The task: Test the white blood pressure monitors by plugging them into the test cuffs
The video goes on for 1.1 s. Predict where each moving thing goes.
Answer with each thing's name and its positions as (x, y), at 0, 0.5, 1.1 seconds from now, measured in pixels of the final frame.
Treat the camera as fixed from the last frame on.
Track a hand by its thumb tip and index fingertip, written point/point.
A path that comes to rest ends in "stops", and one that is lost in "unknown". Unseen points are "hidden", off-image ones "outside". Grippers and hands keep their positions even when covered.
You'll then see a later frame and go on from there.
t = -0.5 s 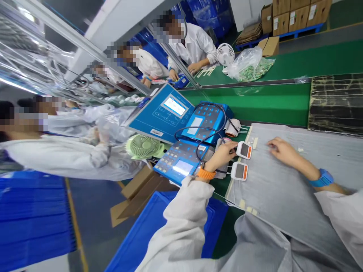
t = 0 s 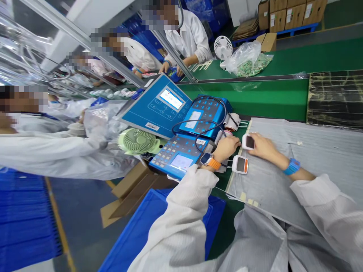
white blood pressure monitor: (249, 142) outside hidden
left hand: (238, 143)/(239, 144) (223, 153)/(226, 149) (233, 190)/(239, 186)
right hand: (251, 147)/(251, 135) (299, 127)/(299, 117) (288, 135)/(283, 133)

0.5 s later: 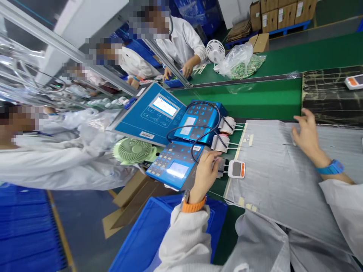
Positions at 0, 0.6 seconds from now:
left hand: (218, 158)/(222, 155) (231, 196)/(237, 191)
right hand: (294, 127)/(293, 117) (284, 135)/(279, 134)

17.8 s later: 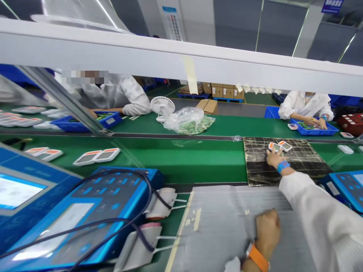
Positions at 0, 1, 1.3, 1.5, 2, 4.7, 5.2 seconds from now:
white blood pressure monitor: hidden outside outside outside (251, 181) hidden hidden
left hand: (272, 222)/(277, 221) (293, 226)/(291, 230) outside outside outside/(172, 270) (269, 233)/(264, 238) (239, 160)/(235, 169)
right hand: (266, 158)/(266, 153) (243, 184)/(236, 178) (224, 234)/(213, 228) outside/(185, 268) (255, 190)/(255, 178) (247, 198)/(250, 203) (245, 200)/(252, 204)

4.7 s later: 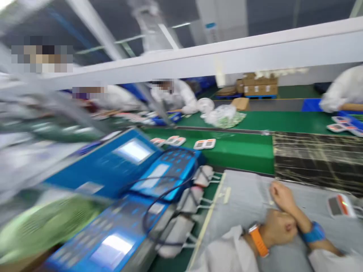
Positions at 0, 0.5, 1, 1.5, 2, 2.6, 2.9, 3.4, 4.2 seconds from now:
white blood pressure monitor: (209, 144) (209, 144) (222, 143) (277, 197) (246, 197) (227, 180) (224, 181) stops
white blood pressure monitor: (200, 144) (200, 144) (215, 143) (262, 191) (243, 232) stops
left hand: (294, 228)/(287, 230) (264, 149)/(260, 157) (229, 143)/(219, 141) (285, 208)/(264, 187) (250, 200)/(245, 188) (219, 177)/(222, 178) (218, 177)/(221, 179) (219, 177)/(219, 178) (216, 177)/(217, 177)
right hand: (271, 188)/(274, 194) (269, 189)/(276, 196) (269, 186)/(272, 193) (273, 197)/(268, 195) (246, 208)/(248, 184) (233, 172)/(227, 176) (227, 174)/(223, 178) stops

